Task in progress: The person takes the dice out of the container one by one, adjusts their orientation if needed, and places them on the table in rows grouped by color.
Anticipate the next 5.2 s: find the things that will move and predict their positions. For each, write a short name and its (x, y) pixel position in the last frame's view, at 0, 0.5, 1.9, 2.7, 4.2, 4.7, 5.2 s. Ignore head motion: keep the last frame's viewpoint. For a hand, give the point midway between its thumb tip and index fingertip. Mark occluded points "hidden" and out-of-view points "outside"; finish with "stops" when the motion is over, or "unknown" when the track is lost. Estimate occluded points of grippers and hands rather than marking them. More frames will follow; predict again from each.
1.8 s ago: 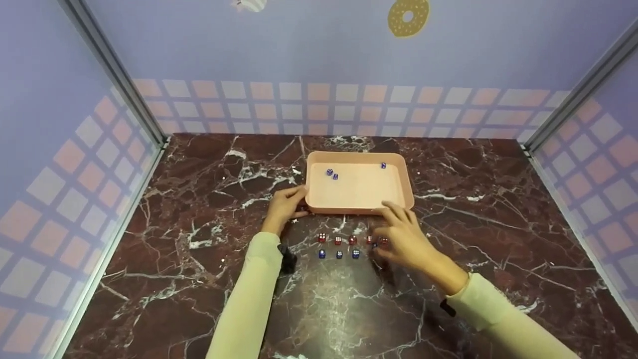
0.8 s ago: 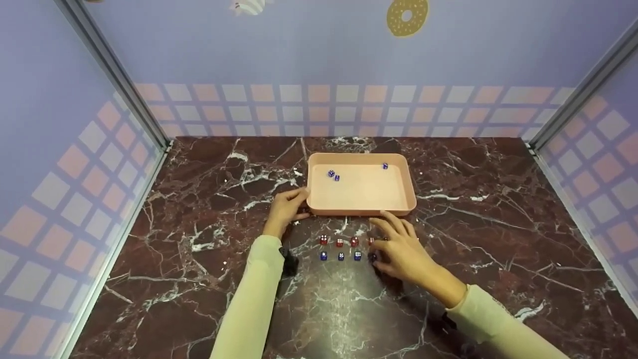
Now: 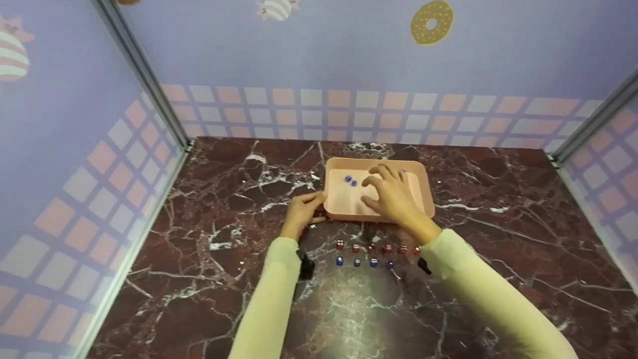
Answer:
small blue die: (354, 183) (354, 183) (370, 196) (394, 219) (403, 262) stops
right hand: (358, 188) (353, 179) (366, 197) (390, 216) (395, 233) (367, 194) (353, 179)

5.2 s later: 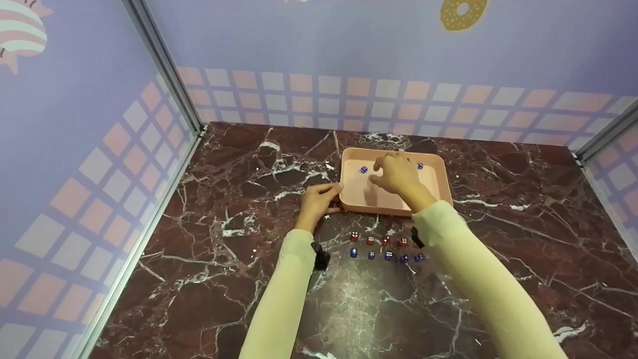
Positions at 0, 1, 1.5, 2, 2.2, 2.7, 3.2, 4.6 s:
small blue die: (364, 170) (369, 173) (372, 175) (405, 202) (420, 218) (435, 257) stops
right hand: (370, 171) (362, 167) (370, 173) (404, 198) (419, 216) (432, 252) (432, 256) (416, 165)

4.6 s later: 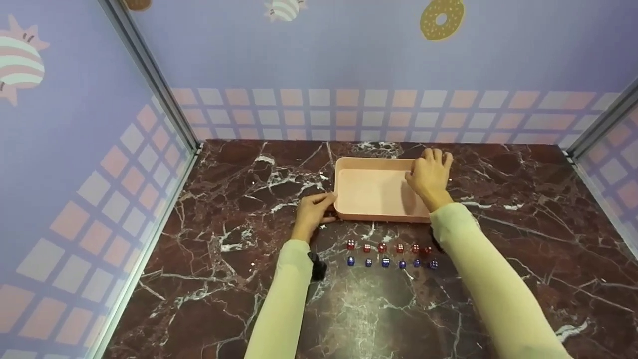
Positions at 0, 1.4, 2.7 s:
right hand: (409, 171) (414, 164) (444, 237)

